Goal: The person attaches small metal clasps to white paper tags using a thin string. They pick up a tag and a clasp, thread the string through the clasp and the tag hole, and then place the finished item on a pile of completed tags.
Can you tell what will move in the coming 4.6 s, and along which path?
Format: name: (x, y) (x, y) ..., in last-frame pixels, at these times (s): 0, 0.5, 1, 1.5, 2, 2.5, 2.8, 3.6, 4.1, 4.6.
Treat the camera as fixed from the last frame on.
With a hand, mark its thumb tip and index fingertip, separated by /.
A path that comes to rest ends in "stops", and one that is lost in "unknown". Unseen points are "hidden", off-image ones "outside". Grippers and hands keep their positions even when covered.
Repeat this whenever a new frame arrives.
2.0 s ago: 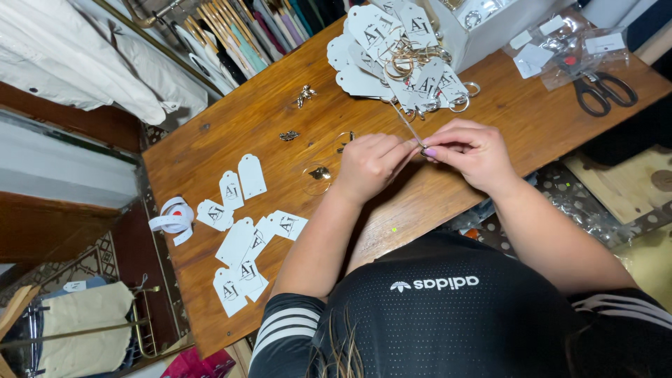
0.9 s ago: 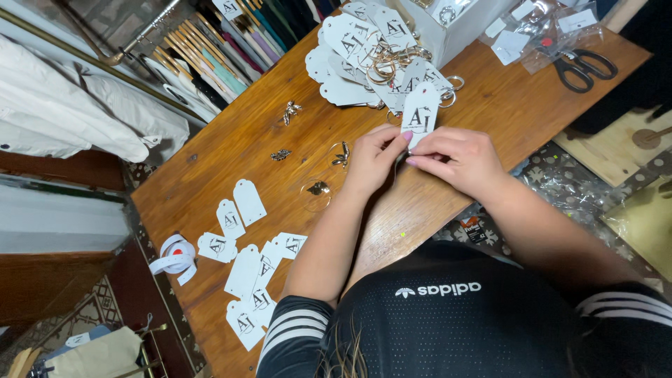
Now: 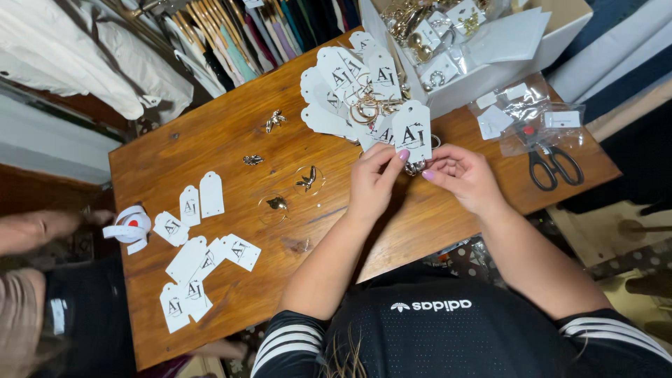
white AJ tag with small silver earrings: (412, 131) (420, 166) (421, 184) (412, 173) (406, 99) (355, 98) hidden hidden hidden hidden
thin gold hoop earring: (308, 178) (308, 178) (308, 178) (308, 178) (308, 178) (308, 178) (308, 179) (327, 181) (323, 183) (315, 179)
left hand: (405, 153)/(409, 161) (397, 160)/(405, 152) (412, 173)/(417, 169) (403, 168)/(405, 170) (301, 181)/(302, 167) (241, 210)/(239, 201) (232, 225)/(226, 216) (256, 259)/(223, 233) stops
right hand: (424, 175)/(425, 158) (419, 173)/(415, 160) (425, 179)/(425, 177) (417, 179)/(423, 179) (407, 115)/(409, 116) (355, 125)/(359, 124) (316, 188)/(310, 178) (351, 174)/(346, 163) (324, 201)/(326, 195) (319, 197)/(328, 191)

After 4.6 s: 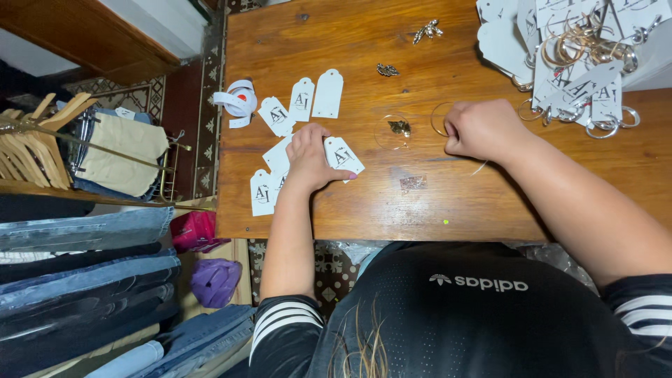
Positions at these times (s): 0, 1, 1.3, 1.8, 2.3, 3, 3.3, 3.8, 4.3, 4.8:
white AJ tag with brown back: (342, 159) (384, 89) (445, 119) (428, 120) (429, 105) (357, 76) (316, 77) (387, 77) (331, 57) (430, 90)
thin gold hoop earring: (445, 119) (467, 83) (488, 106) (450, 123) (449, 119) (477, 93) (522, 98) (512, 89) (489, 77) (466, 153)
left hand: (350, 179)/(328, 137) (388, 90)/(385, 92) (451, 128)/(461, 101) (429, 131)/(434, 122) (429, 118)/(436, 108) (357, 85)/(351, 71) (312, 79)/(309, 75) (400, 93)/(387, 76) (350, 75)/(341, 66) (425, 109)/(437, 102)
right hand: (449, 139)/(460, 136) (476, 98)/(478, 91) (474, 94)/(479, 91) (436, 134)/(435, 129) (463, 103)/(462, 111) (504, 79)/(501, 90) (564, 54)/(553, 73) (539, 66)/(539, 86) (510, 85)/(502, 110) (454, 137)/(469, 144)

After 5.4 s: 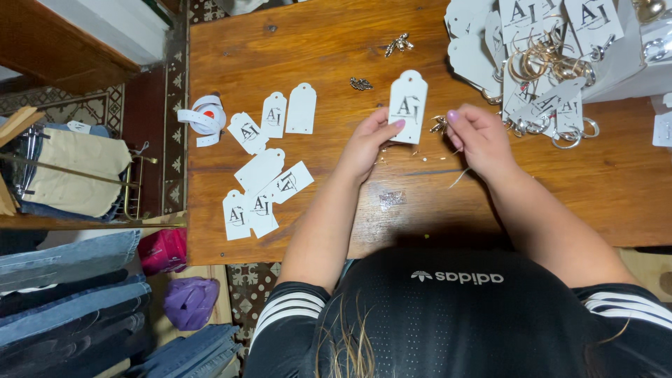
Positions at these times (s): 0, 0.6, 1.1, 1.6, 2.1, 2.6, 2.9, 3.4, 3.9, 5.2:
white AJ tag with brown back: (406, 107) (401, 109) (399, 110) (402, 111) (456, 119) (458, 116) (450, 122) (453, 128) (499, 67) (432, 97)
thin gold hoop earring: (441, 141) (445, 137) (434, 132) (423, 139) (419, 136) (430, 141) (431, 149) (431, 149) (471, 104) (422, 144)
left hand: (406, 123)/(407, 118) (415, 123)/(405, 122) (416, 122)/(406, 120) (410, 126)/(405, 129) (408, 135)/(408, 117) (420, 137)/(429, 133) (425, 147)/(433, 144) (425, 154)/(429, 152) (386, 125)/(384, 98) (378, 164)/(373, 157)
right hand: (452, 111)/(450, 135) (460, 115)/(463, 133) (448, 117)/(450, 134) (426, 132)/(421, 141) (436, 134)/(430, 126) (442, 139)/(438, 140) (442, 145)/(441, 146) (441, 150)/(434, 154) (491, 98)/(491, 100) (443, 122)/(442, 131)

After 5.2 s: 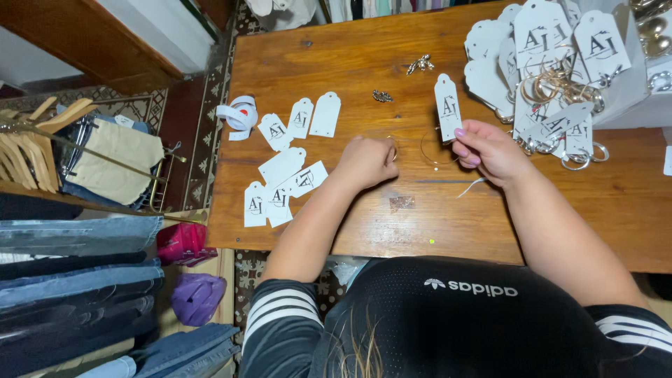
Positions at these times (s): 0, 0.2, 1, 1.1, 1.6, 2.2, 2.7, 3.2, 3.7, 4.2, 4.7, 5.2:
white AJ tag with brown back: (447, 107) (455, 100) (461, 109) (459, 110) (456, 112) (474, 130) (466, 166) (438, 181) (422, 176) (433, 188) (407, 191) (414, 189)
thin gold hoop earring: (435, 150) (437, 140) (442, 143) (441, 144) (434, 133) (438, 137) hidden hidden hidden hidden hidden hidden
thin gold hoop earring: (393, 149) (399, 139) (425, 157) (427, 156) (427, 154) (429, 148) (427, 161) (426, 146) (428, 149) (423, 163) (421, 157) (424, 161)
left hand: (391, 167)/(388, 161) (399, 151)/(397, 144) (414, 131)/(418, 133) (415, 132)/(418, 134) (417, 134)/(421, 136) (421, 135)/(425, 132) (424, 147)/(436, 143) (423, 141)/(430, 141) (423, 145)/(426, 142) (429, 148)/(432, 142) (418, 137)/(424, 133) (428, 149)/(433, 144)
right hand: (455, 131)/(454, 139) (461, 125)/(457, 132) (455, 129)/(455, 132) (454, 131)/(453, 133) (450, 134)/(448, 136) (443, 162)/(439, 154) (437, 169)/(440, 156) (438, 168)/(440, 148) (442, 168)/(431, 146) (442, 149)/(442, 144) (436, 150)/(429, 156) (436, 156)/(430, 162)

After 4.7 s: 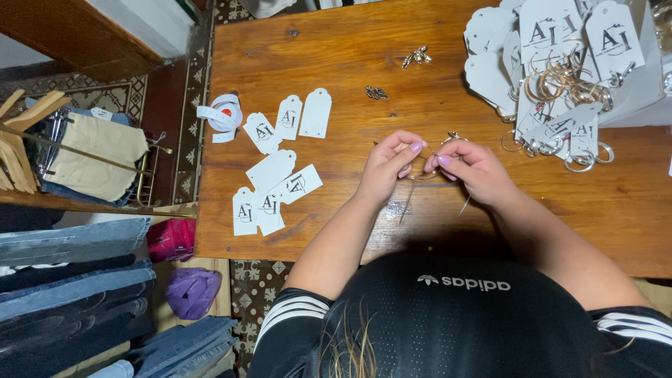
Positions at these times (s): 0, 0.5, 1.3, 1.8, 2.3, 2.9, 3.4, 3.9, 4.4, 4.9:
white AJ tag with brown back: (407, 201) (415, 199) (418, 198) (424, 192) (454, 188) (567, 42) (525, 42) (510, 91) stops
thin gold hoop earring: (422, 165) (426, 170) (429, 164) (438, 156) (453, 156) (544, 105) hidden hidden hidden hidden
small clear plastic bag with label: hidden hidden hidden hidden hidden hidden hidden hidden outside (649, 160)
left hand: (419, 145)/(426, 140) (431, 160)/(436, 154) (426, 152)/(432, 150) (423, 153)/(437, 133) (446, 180)/(443, 179) (424, 144)/(423, 128) (392, 123)/(386, 111) (386, 123)/(380, 112) (405, 126)/(400, 116) (412, 129)/(409, 118)
right hand: (438, 158)/(431, 164) (438, 164)/(431, 170) (444, 160)/(435, 166) (457, 147)/(447, 150) (462, 138)/(451, 138) (562, 62)/(568, 59) (545, 42)/(543, 28) outside outside outside

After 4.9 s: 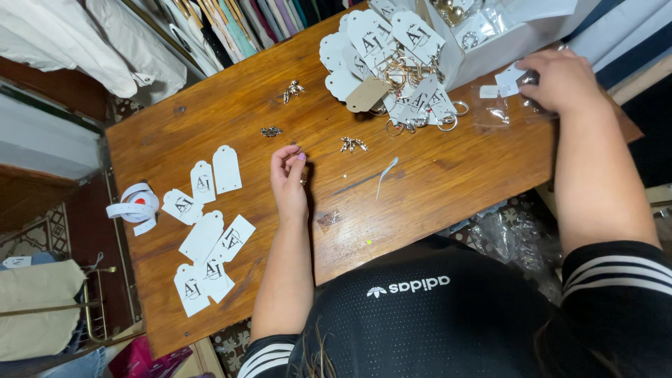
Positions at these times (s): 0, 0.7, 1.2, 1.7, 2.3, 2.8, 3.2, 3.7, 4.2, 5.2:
dark gold leaf earrings: hidden hidden hidden (302, 183) (330, 166) (332, 163) (336, 172) hidden hidden hidden
small white earring card: (511, 78) (502, 83) (411, 131) (338, 173) (333, 177) (334, 175) (335, 173) (336, 171) (347, 165) (346, 164)
small white earring card: (506, 87) (505, 87) (404, 138) (336, 189) (336, 189) (336, 189) (336, 189) (336, 189) (334, 171) (340, 176)
small clear plastic bag with label: (491, 108) (479, 123) stops
clear plastic packets with labels: (540, 94) (511, 99) (477, 103) (477, 103) (477, 103) (477, 103) (477, 103) (477, 103) (477, 103) hidden
left hand: (301, 156)/(295, 149) (299, 159)/(293, 152) (297, 166)/(294, 158) (304, 190)/(298, 181) (322, 167)/(319, 158) (329, 169)/(328, 160) (328, 174)/(328, 169) (324, 175)/(324, 173) (333, 189)/(334, 187) (343, 192)/(345, 190)
right hand: (521, 85)/(519, 64) (506, 93)/(496, 75) (419, 132)/(418, 121) (348, 170)/(340, 162) (335, 177)/(328, 160) (335, 169)/(336, 162) (341, 181)/(337, 171) (342, 175)/(340, 159) (350, 162)/(348, 152) (348, 163)/(345, 154)

